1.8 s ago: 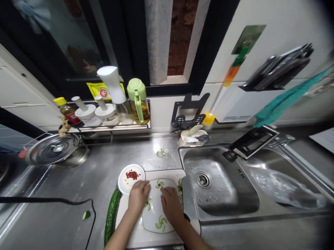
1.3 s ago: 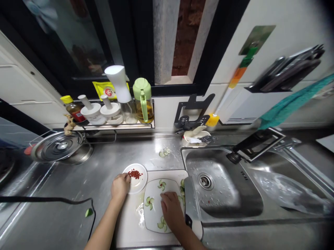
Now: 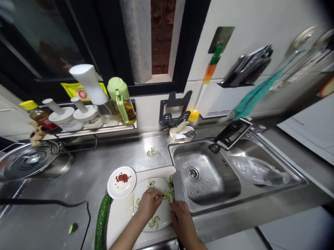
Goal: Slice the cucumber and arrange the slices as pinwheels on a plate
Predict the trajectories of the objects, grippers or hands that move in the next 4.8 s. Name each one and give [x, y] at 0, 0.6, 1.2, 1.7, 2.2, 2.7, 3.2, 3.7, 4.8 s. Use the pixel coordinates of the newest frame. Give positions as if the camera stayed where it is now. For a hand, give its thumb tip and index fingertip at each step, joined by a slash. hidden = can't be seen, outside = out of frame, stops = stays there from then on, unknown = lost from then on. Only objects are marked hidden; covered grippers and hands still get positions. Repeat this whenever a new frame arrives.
left hand: [159, 196]/[163, 197] [166, 197]/[166, 201] [164, 196]/[166, 198] [164, 197]/[166, 198] [124, 188]/[126, 188] [116, 179]/[117, 182] [115, 180]/[116, 182] [138, 206]/[140, 211] [151, 220]/[153, 226]
right hand: [175, 211]/[168, 205] [174, 208]/[167, 200] [172, 205]/[166, 199] [173, 206]/[167, 200] [164, 208]/[160, 210] [162, 209]/[158, 211] [163, 209]/[160, 212] [163, 211]/[159, 214] [161, 224]/[155, 226]

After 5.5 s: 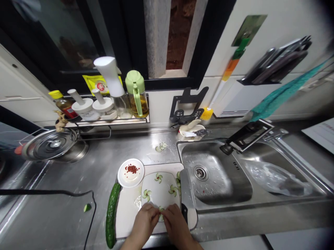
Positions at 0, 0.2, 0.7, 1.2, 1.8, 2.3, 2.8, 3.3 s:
left hand: [158, 212]/[161, 216] [157, 212]/[161, 215] [133, 186]/[134, 186] [122, 175]/[123, 175] [144, 210]/[144, 206] [150, 207]/[146, 201] [147, 205]/[144, 197] [140, 204]/[139, 195]
right hand: [167, 216]/[161, 215] [167, 216]/[161, 215] [168, 212]/[164, 214] [177, 207]/[172, 200] [180, 203]/[178, 191] [180, 199]/[176, 192] [180, 193]/[176, 191] [180, 190]/[179, 185]

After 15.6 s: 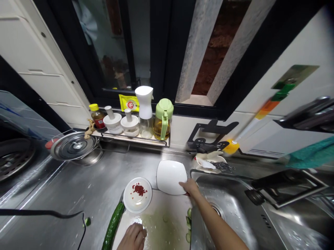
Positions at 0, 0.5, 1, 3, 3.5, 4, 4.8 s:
long green cucumber: [113, 226] [113, 226] [113, 222] [115, 221] outside [138, 246] outside
kitchen knife with black handle: [197, 230] [195, 223] [195, 239] hidden [172, 246] outside [173, 241]
left hand: [142, 235]/[147, 233] [142, 238]/[148, 235] [115, 221]/[110, 211] [120, 219]/[116, 211] outside/[157, 234] [141, 243]/[143, 231] [160, 246]/[165, 233]
right hand: [180, 182]/[183, 182] [187, 227]/[190, 219] outside/[190, 249] unknown

